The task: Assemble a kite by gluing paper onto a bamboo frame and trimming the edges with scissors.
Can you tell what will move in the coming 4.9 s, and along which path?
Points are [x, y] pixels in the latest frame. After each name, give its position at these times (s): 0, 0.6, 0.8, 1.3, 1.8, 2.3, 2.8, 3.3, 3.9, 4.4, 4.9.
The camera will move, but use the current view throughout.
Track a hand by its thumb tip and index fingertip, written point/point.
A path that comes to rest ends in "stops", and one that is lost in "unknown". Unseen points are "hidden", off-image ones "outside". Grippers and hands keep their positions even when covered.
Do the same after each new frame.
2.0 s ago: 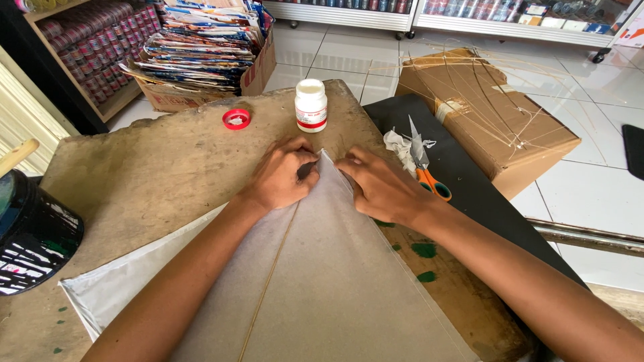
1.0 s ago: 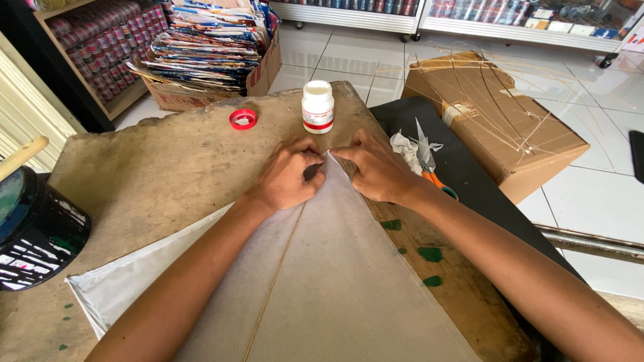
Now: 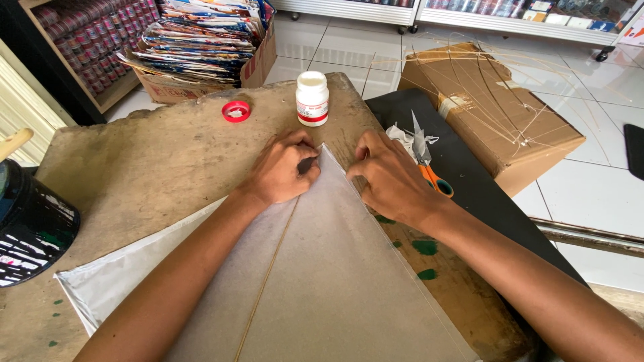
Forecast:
left hand: [317, 165]/[317, 160] [317, 166]/[319, 159] [317, 166]/[318, 158] [318, 167]/[320, 155] [327, 160]/[322, 152] [321, 160]/[320, 151] [321, 123]/[305, 95] [317, 124]/[306, 93] [315, 123]/[305, 94] [316, 122]/[304, 95] [312, 137]/[317, 136]
right hand: [374, 184]/[350, 181] [378, 188]/[351, 184] [378, 189]/[352, 188] [381, 177]/[357, 170] [377, 176]/[355, 163] [366, 153]/[351, 137] [312, 111]/[314, 90] [312, 120]/[315, 101] [312, 121]/[316, 98] [324, 129]/[331, 89] [367, 175]/[359, 146]

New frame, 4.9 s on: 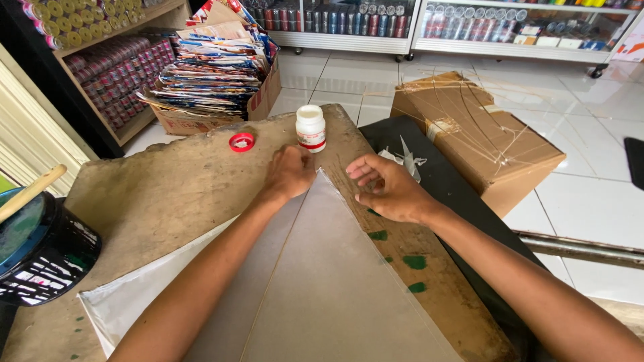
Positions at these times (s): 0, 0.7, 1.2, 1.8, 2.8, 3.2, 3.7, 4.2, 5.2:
white paper kite on bamboo frame: [299, 304] [295, 301] [298, 309] [296, 306] [299, 284] [295, 280] stops
left hand: [309, 164]/[314, 163] [315, 165]/[322, 165] [323, 169]/[323, 171] [319, 164]/[319, 163] [337, 169]/[327, 144] [344, 176]/[333, 146] [346, 178]/[334, 147] [344, 177]/[334, 146] [340, 176]/[331, 146]
right hand: [359, 198]/[350, 171] [349, 201]/[340, 176] [343, 214]/[338, 181] [347, 199]/[343, 170] [356, 204]/[352, 179] [355, 202]/[349, 180] [353, 204]/[350, 185] [355, 205]/[355, 195] [372, 216]/[351, 198]

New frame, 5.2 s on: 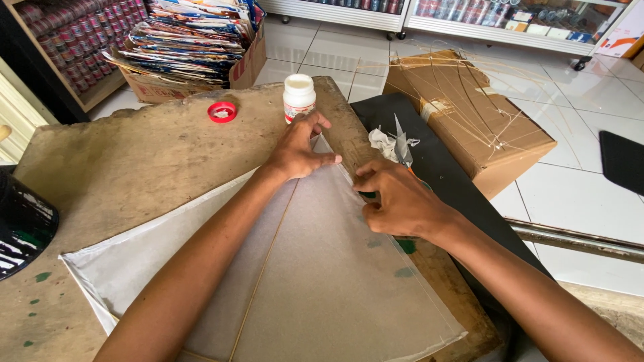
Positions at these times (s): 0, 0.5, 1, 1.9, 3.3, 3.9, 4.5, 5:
white paper kite on bamboo frame: [283, 269] [282, 270] [283, 270] [285, 278] [286, 278] [286, 278] [269, 275] [265, 274]
left hand: [338, 160]/[330, 127] [337, 162]/[329, 128] [343, 154]/[330, 123] [323, 128]/[314, 116] [306, 126]/[284, 85] [308, 125]/[284, 87] [328, 167]/[334, 160] [332, 213]/[343, 196]
right hand: [373, 205]/[350, 186] [378, 203]/[352, 186] [388, 195]/[367, 191] [355, 193]/[354, 151] [297, 118]/[302, 99] [311, 117]/[316, 82] [372, 214]/[359, 194] [364, 218]/[355, 199]

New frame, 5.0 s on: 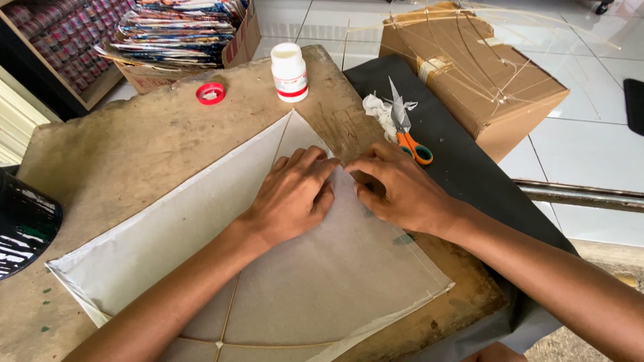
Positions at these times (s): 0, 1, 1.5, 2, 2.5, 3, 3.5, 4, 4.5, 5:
right hand: [358, 189]/[348, 170] [361, 194]/[344, 166] [358, 195]/[344, 168] [364, 198]/[345, 166] [361, 199]/[346, 176] [367, 202]/[347, 174] [360, 198]/[338, 166] [374, 208]/[346, 182] [400, 217]/[359, 208] [400, 215]/[361, 200]

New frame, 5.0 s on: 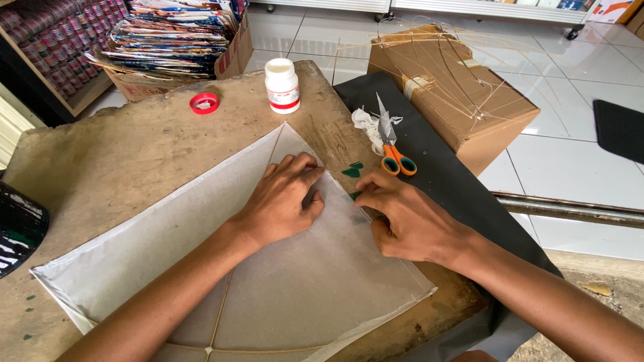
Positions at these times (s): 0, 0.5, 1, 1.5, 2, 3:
white glue jar with red label: [283, 86] [283, 86] [277, 80] [272, 74] [271, 76] [260, 102]
left hand: [317, 197]/[322, 176] [312, 181]/[318, 163] [279, 98]/[257, 63] [272, 92]/[271, 64] [275, 97]/[273, 70] [289, 184]/[304, 177]
right hand: [388, 219]/[351, 205] [371, 196]/[347, 177] [269, 84]/[273, 47] [270, 86]/[277, 70] [267, 96]/[272, 86] [356, 187]/[333, 183]

